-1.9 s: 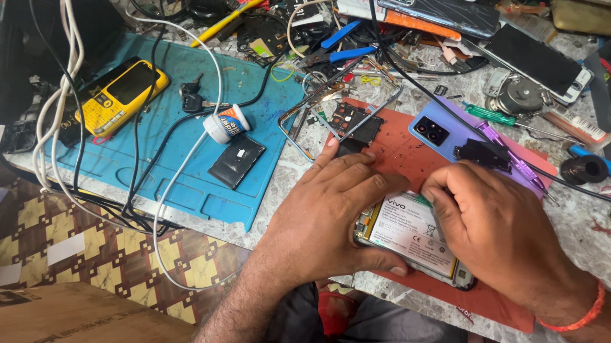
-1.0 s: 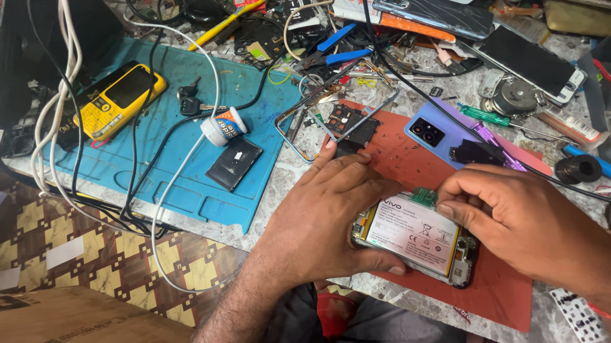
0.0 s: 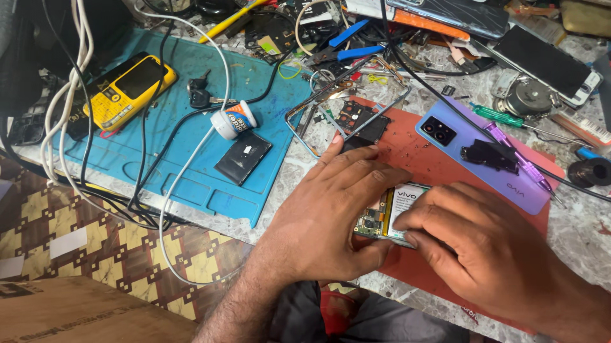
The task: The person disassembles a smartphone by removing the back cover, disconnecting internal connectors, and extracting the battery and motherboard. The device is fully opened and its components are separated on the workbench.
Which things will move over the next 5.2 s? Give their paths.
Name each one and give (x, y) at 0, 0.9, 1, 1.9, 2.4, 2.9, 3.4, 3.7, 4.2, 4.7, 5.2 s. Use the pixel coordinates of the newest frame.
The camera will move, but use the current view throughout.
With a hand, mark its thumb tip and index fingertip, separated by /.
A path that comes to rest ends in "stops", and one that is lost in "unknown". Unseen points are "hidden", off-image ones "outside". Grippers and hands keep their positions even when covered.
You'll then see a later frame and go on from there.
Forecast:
opened smartphone body: (416, 219) (415, 217) (416, 217) (416, 217) (412, 213) (416, 215) (417, 207) stops
white Vivo battery: (420, 217) (419, 217) (420, 217) (420, 217) (422, 216) (424, 214) (429, 206) (427, 203) (434, 205) stops
left hand: (380, 247)/(403, 176) (383, 245)/(402, 173) (380, 245)/(403, 174) (380, 246)/(404, 172) (374, 242)/(403, 171) (378, 241)/(402, 165) (385, 238)/(394, 165) (388, 237)/(394, 165) (387, 237)/(402, 181) (378, 239)/(399, 223) (377, 236)/(405, 232)
right hand: (416, 241)/(410, 226) (430, 248)/(408, 240) (420, 245)/(410, 231) (413, 245)/(409, 228) (413, 240)/(415, 229) (426, 235)/(433, 225) (415, 243)/(416, 231) (420, 235)/(421, 228) (420, 244)/(417, 225) (432, 236)/(432, 235) (443, 263)/(426, 239)

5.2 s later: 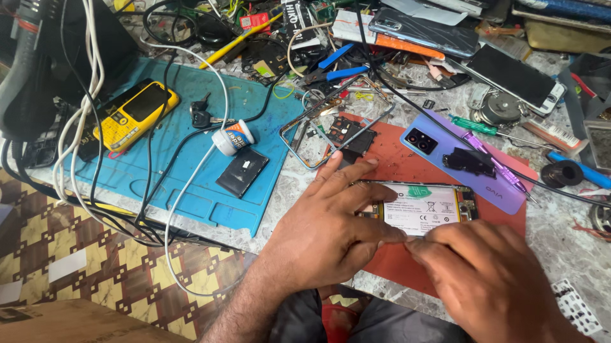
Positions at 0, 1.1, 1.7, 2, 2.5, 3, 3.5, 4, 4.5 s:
right hand: (436, 267)/(419, 243) (468, 254)/(471, 243) (447, 252)/(441, 235) (447, 250)/(445, 235) (458, 247)/(448, 226) (456, 245)/(451, 231) (461, 252)/(465, 231) (459, 250)/(459, 239) (466, 266)/(460, 252)

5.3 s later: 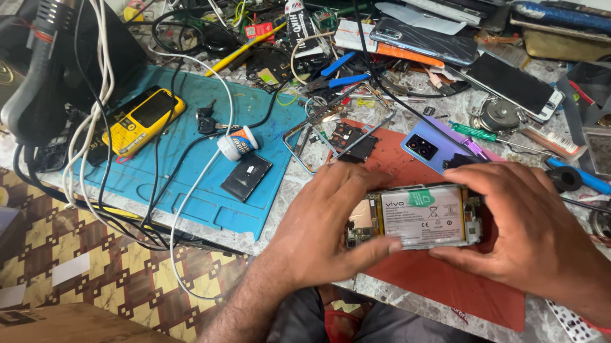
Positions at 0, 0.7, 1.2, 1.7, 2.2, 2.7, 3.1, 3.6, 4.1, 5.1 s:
opened smartphone body: (412, 218) (413, 208) (409, 187) (408, 188) (409, 196) (407, 200) (404, 198) (390, 204) (387, 204) (406, 189)
white Vivo battery: (422, 216) (421, 202) (413, 173) (413, 176) (414, 182) (411, 189) (407, 187) (394, 190) (391, 192) (415, 177)
left hand: (392, 244)/(385, 178) (396, 187)/(392, 188) (395, 194)/(392, 181) (399, 200)/(395, 184) (395, 197)/(389, 162) (396, 185)/(381, 179) (384, 184)/(370, 177) (401, 138)/(381, 106) (394, 149)/(403, 115) (429, 187)/(441, 127)
right hand: (441, 256)/(456, 174) (438, 232)/(458, 164) (402, 192)/(430, 193) (417, 176)/(421, 202) (420, 174)/(417, 199) (404, 173)/(414, 200) (404, 178)/(417, 200) (393, 181)/(390, 197) (397, 188)/(393, 197) (403, 215)/(402, 220)

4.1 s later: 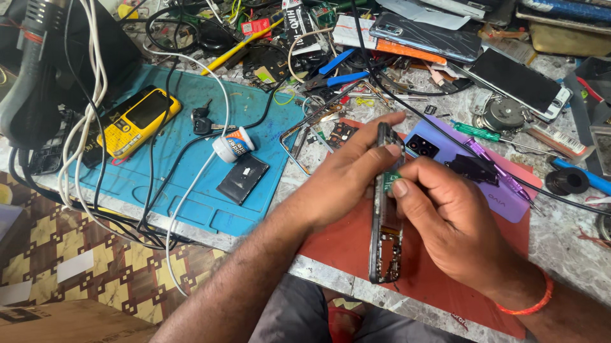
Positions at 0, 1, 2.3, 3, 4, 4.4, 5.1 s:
opened smartphone body: (387, 205) (405, 191) (399, 215) (399, 197) (419, 195) (419, 192) (417, 187)
white Vivo battery: (391, 192) (415, 179) (407, 201) (407, 183) (425, 187) (429, 181) (433, 171)
left hand: (394, 149)/(404, 114) (429, 190)/(442, 127) (404, 235)/(418, 160) (398, 202)/(419, 122) (415, 239)/(479, 102) (415, 230)/(477, 101) (432, 198)/(480, 91)
right hand: (397, 188)/(393, 197) (403, 217)/(402, 221) (404, 249)/(427, 255) (413, 224)/(418, 220) (426, 214)/(435, 234) (436, 206)/(432, 229) (433, 212)/(420, 221)

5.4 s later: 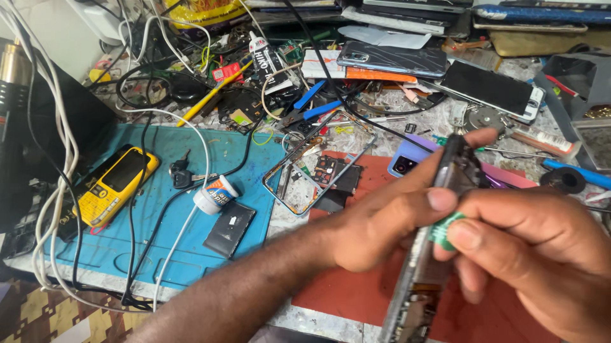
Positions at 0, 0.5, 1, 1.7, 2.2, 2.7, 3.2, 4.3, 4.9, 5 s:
opened smartphone body: (430, 252) (426, 249) (424, 252) (416, 258) (417, 259) (419, 257) (417, 262) (416, 266) stops
white Vivo battery: (439, 238) (436, 237) (433, 237) (426, 250) (427, 254) (428, 251) (426, 256) (425, 264) stops
left hand: (445, 202)/(472, 133) (439, 216)/(461, 130) (454, 220)/(469, 161) (415, 240)/(435, 196) (418, 245)/(425, 204) (425, 232)/(435, 194) (425, 244)/(434, 202) (423, 247)/(427, 210) stops
right hand: (466, 233)/(453, 246) (456, 243)/(436, 245) (449, 250)/(447, 258) (436, 268)/(450, 281) (444, 264)/(447, 281) (439, 257)/(421, 258) (437, 264)/(423, 267) (445, 275)/(447, 287) (454, 276)/(464, 289) (456, 275)/(467, 293)

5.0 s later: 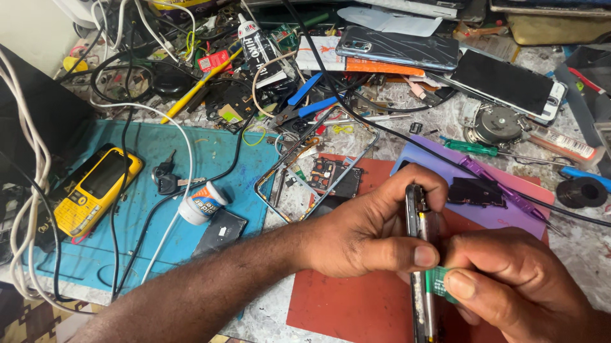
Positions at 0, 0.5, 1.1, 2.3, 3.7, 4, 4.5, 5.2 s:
opened smartphone body: (419, 276) (420, 275) (416, 269) (413, 274) (375, 263) (375, 254) (372, 251) (402, 241)
white Vivo battery: (430, 271) (433, 272) (425, 261) (422, 276) (581, 137) outside outside (559, 116)
left hand: (427, 258)/(432, 213) (428, 259)/(429, 216) (430, 249)/(439, 206) (424, 259)/(426, 219) (381, 189)/(414, 188) (377, 166)/(415, 170) (372, 162)/(413, 168) (361, 143)/(422, 156)
right hand: (457, 279)/(468, 297) (457, 278)/(469, 299) (423, 275)/(427, 282) (439, 283)/(418, 285) (528, 145)/(521, 114) (536, 140)/(543, 92) (535, 132)/(529, 96) outside/(515, 113)

